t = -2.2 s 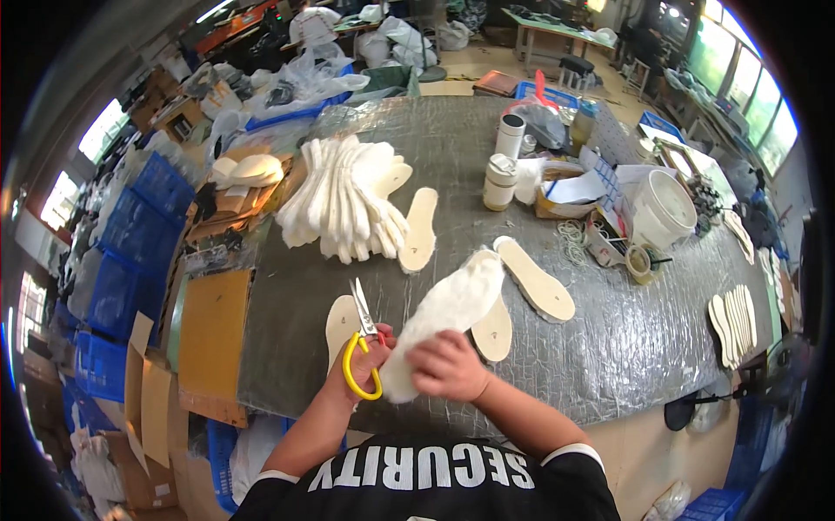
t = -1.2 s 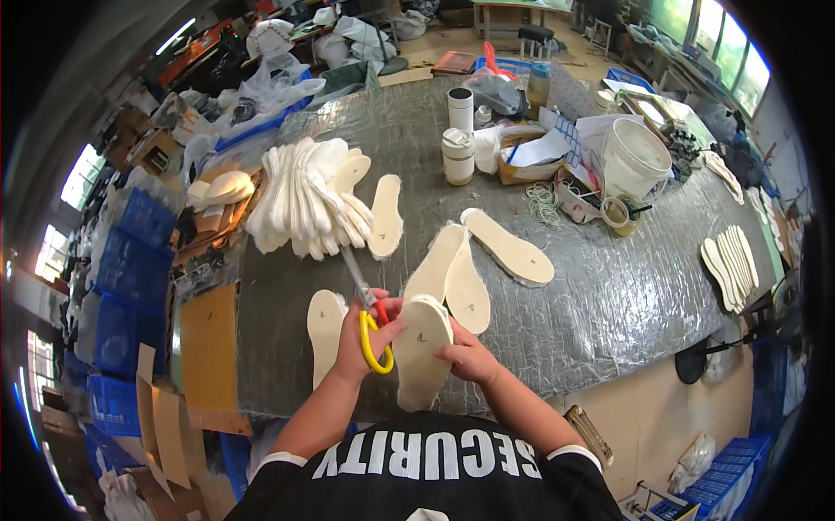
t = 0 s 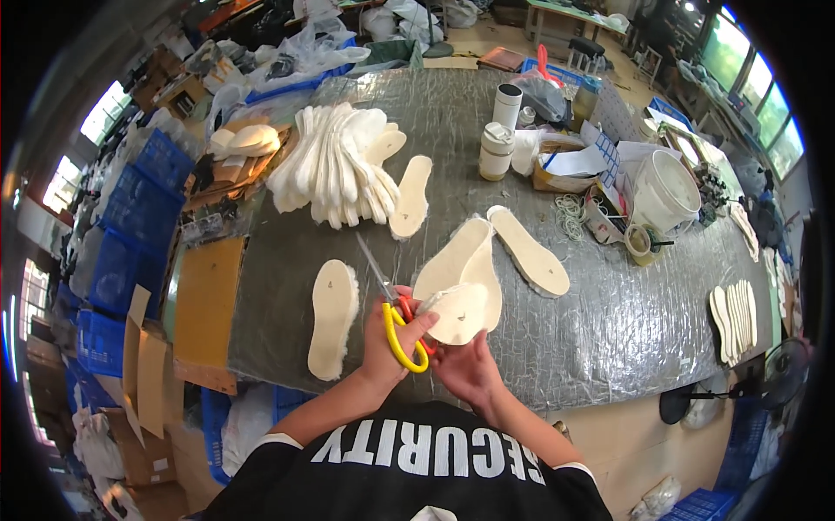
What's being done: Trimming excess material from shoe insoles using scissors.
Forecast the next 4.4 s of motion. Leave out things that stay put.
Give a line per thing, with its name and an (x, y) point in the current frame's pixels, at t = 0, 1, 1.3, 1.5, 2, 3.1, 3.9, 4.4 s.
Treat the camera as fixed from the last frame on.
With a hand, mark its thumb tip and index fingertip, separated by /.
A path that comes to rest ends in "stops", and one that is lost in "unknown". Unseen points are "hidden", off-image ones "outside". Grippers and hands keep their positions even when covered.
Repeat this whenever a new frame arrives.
yellow and red handled scissors: (393, 305) (472, 341) (469, 343) (469, 342) (461, 341) (449, 353) stops
cream fleece-lined insole: (454, 314) (553, 301) (552, 303) (551, 307) (550, 314) (554, 313) (560, 316) (550, 314)
left hand: (432, 316)/(410, 295) (473, 363)/(459, 320) (472, 365)/(460, 321) (469, 367)/(457, 331) (463, 360)/(453, 323) (450, 377)/(443, 333) (451, 379)/(444, 347) (449, 372)/(444, 340)
right hand: (473, 333)/(437, 323) (531, 314)/(523, 290) (525, 317)/(519, 293) (522, 318)/(515, 294) (514, 324)/(514, 299) (504, 336)/(517, 300) (505, 340)/(521, 304) (498, 341)/(509, 305)

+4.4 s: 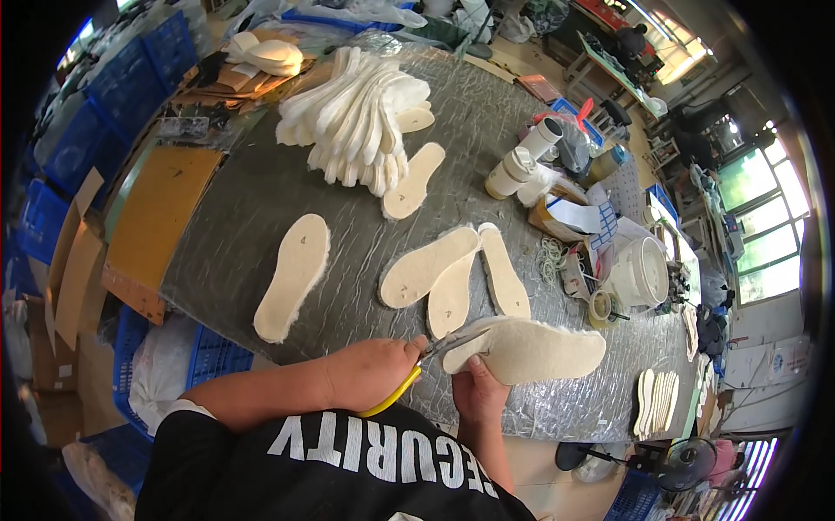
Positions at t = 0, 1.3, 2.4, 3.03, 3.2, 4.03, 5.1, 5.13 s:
yellow and red handled scissors: (423, 359) (417, 361) (425, 326) (441, 340) (433, 322) (428, 360) stops
cream fleece-lined insole: (527, 350) (512, 353) (494, 351) (508, 354) (493, 341) (518, 343) stops
left hand: (417, 376)/(419, 343) (406, 364)/(416, 327) (436, 368)/(441, 321) (444, 371)/(447, 323) (443, 362)/(442, 312) (417, 371)/(427, 336) stops
right hand: (472, 360)/(489, 328) (455, 366)/(472, 332) (464, 366)/(459, 335) (451, 375)/(462, 341) (457, 368)/(449, 331) (483, 358)/(492, 327) (473, 359)/(490, 330) (473, 359)/(489, 330)

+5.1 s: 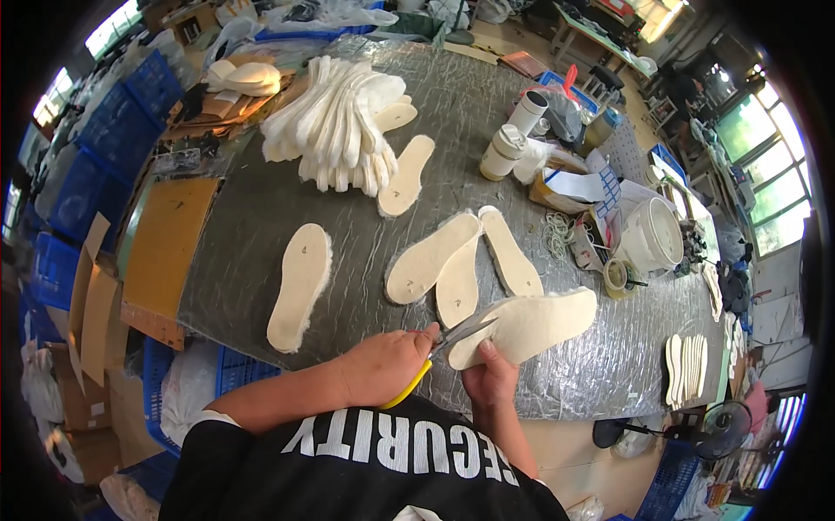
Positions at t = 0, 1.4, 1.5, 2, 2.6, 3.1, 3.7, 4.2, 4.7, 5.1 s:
yellow and red handled scissors: (433, 353) (435, 352) (436, 352) (435, 356) (416, 316) (416, 305) (302, 274) (246, 305) (241, 290) (237, 274)
cream fleece-lined insole: (524, 327) (534, 328) (537, 329) (539, 332) (531, 328) (501, 326) (383, 328) (297, 286) (282, 281) (274, 272)
left hand: (427, 365)/(432, 327) (424, 365)/(431, 330) (423, 365)/(430, 331) (425, 369)/(429, 337) (428, 352)/(429, 319) (439, 338)/(434, 301) (323, 299)/(320, 271) (268, 323)/(256, 303) (260, 308)/(252, 292) (251, 292)/(243, 279)
right hand: (482, 346)/(497, 314) (494, 342)/(503, 310) (494, 342)/(504, 311) (493, 344)/(505, 312) (494, 342)/(505, 310) (473, 339)/(480, 309) (388, 328)/(387, 302) (308, 283)/(320, 271) (278, 313)/(310, 288) (274, 310)/(300, 283)

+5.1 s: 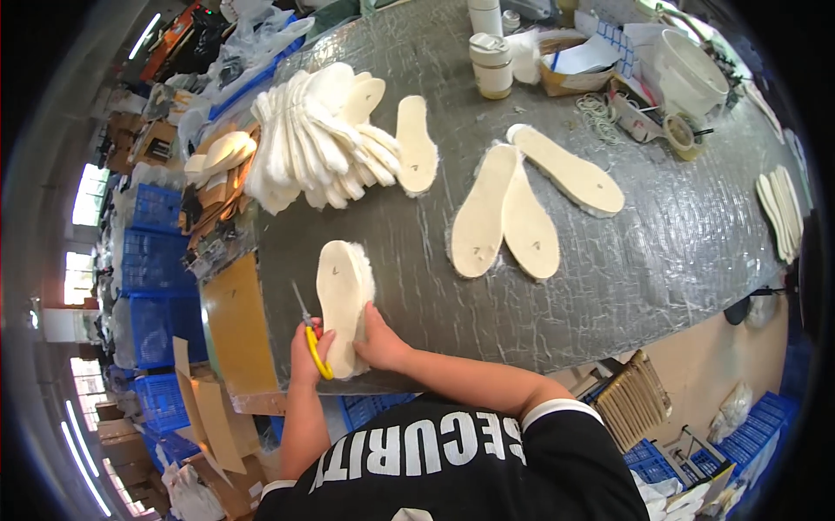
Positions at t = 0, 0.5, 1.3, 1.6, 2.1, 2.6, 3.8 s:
yellow and red handled scissors: (309, 326) (279, 348) (401, 280) (448, 268) (455, 353) (449, 280) (481, 359)
cream fleece-lined insole: (483, 211) (489, 216) (529, 272) (502, 338) (505, 326) (503, 348) (512, 350)
left hand: (331, 335)/(318, 326) (298, 346)/(284, 337) (454, 295)/(418, 263) (495, 310)/(467, 263) (465, 373)/(442, 322) (495, 313)/(473, 276) (476, 381)/(465, 340)
right hand: (358, 341)/(372, 302) (478, 223)/(454, 208) (542, 277)/(518, 279) (512, 334)/(496, 262) (516, 281)/(509, 261) (517, 319)/(504, 298) (526, 323)/(513, 297)

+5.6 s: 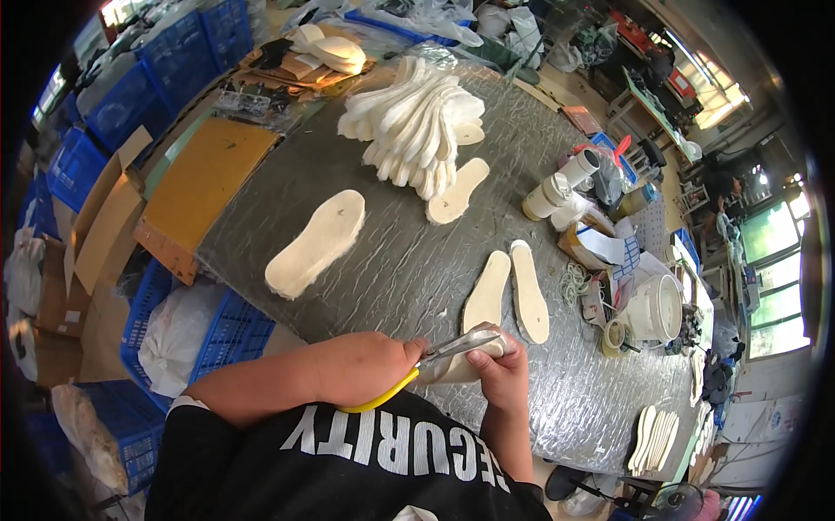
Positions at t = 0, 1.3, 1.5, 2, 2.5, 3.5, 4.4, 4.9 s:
yellow and red handled scissors: (420, 362) (400, 361) (399, 357) (396, 355) (385, 361) (368, 353) (389, 352) (378, 361)
cream fleece-lined insole: (459, 361) (452, 370) (450, 368) (439, 369) (436, 372) (422, 373) (428, 366) (425, 373)
left hand: (409, 377)/(415, 345) (389, 377)/(401, 342) (393, 385)/(411, 344) (381, 363)/(406, 332) (372, 366)/(383, 351) (355, 378)/(366, 359) (379, 368)/(395, 330) (363, 370)/(378, 346)
right hand: (466, 354)/(468, 346) (442, 361)/(442, 352) (438, 359)/(439, 351) (429, 360)/(429, 354) (424, 362)/(424, 356) (419, 365)/(417, 360) (424, 356)/(421, 351) (417, 365)/(415, 362)

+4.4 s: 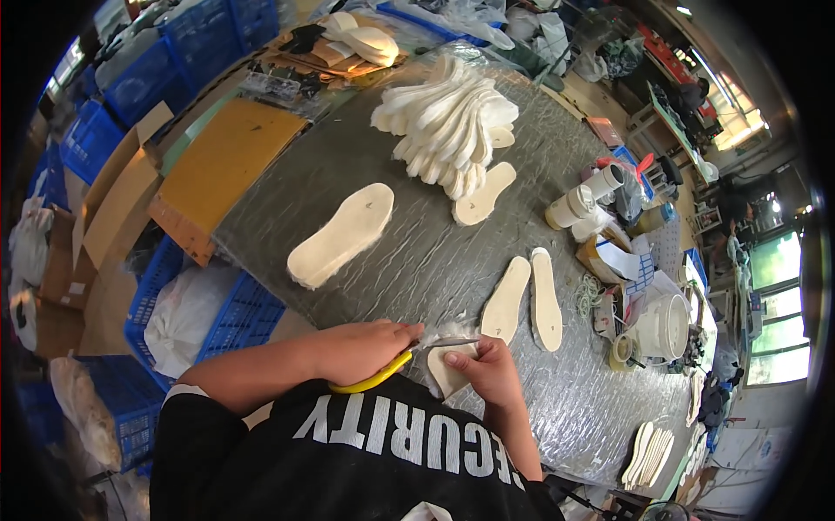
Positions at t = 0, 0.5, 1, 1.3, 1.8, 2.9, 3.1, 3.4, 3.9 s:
yellow and red handled scissors: (412, 350) (399, 359) (392, 358) (367, 337) (391, 341) (399, 350) (404, 351) (410, 355) (398, 355)
cream fleece-lined insole: (449, 367) (446, 374) (438, 373) (446, 371) (447, 364) (468, 352) (460, 356) (457, 362) (450, 368)
left hand: (401, 366)/(419, 329) (385, 367)/(400, 343) (382, 375)/(393, 350) (357, 370)/(365, 363) (382, 372)/(401, 343) (390, 363)/(401, 334) (392, 363)/(399, 336) (396, 368)/(403, 342) (390, 373)/(401, 340)
right hand: (447, 357)/(443, 352) (439, 365)/(436, 362) (431, 369)/(429, 365) (444, 365)/(441, 363) (447, 358)/(442, 351) (466, 353)/(468, 334) (460, 354)/(459, 338) (459, 358)/(456, 345) (448, 358)/(446, 353)

